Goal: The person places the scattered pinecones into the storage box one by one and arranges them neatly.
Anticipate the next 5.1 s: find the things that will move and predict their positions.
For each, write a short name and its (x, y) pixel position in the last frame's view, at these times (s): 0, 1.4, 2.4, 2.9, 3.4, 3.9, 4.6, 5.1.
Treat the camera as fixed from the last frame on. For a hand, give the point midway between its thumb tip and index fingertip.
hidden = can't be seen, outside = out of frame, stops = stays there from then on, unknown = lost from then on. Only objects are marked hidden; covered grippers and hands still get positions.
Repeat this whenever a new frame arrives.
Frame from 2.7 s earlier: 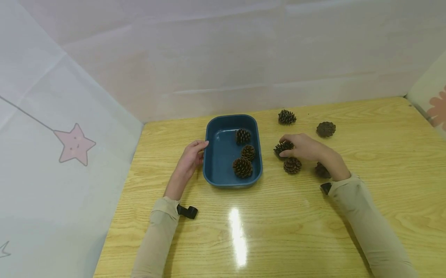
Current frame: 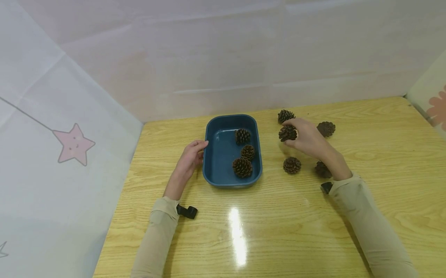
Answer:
dark brown pinecone: (287, 134) (288, 130) (289, 128) (288, 128) (290, 128) (289, 127) (288, 124) (286, 122)
right hand: (278, 134) (278, 130) (278, 129) (278, 128) (279, 127) (279, 126) (279, 123) unknown

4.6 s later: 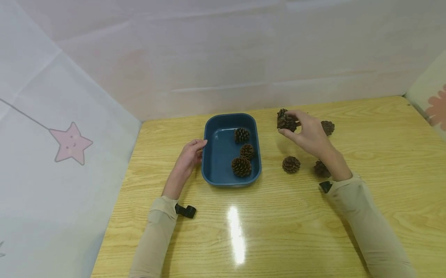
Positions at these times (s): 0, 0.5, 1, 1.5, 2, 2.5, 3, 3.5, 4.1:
dark brown pinecone: (287, 124) (286, 121) (284, 118) (277, 117) (263, 117) (258, 116) (254, 115) (250, 119) (240, 128)

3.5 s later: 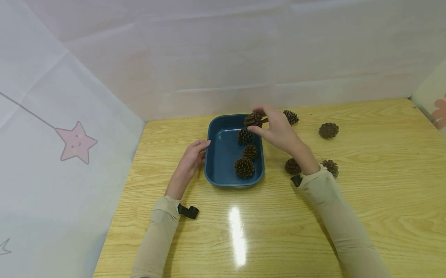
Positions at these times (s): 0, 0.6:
dark brown pinecone: (254, 120) (243, 129)
right hand: (245, 120) (257, 118)

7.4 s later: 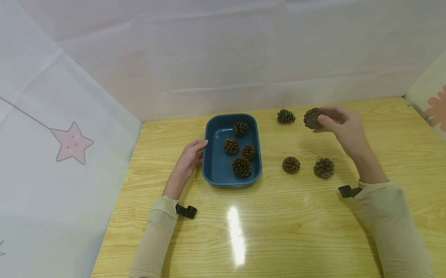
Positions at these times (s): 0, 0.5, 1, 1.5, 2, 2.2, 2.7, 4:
flat-based brown pinecone: (314, 119) (319, 117) (322, 115) (321, 113) stops
right hand: (312, 114) (318, 110) (320, 108) (320, 107) (318, 109) stops

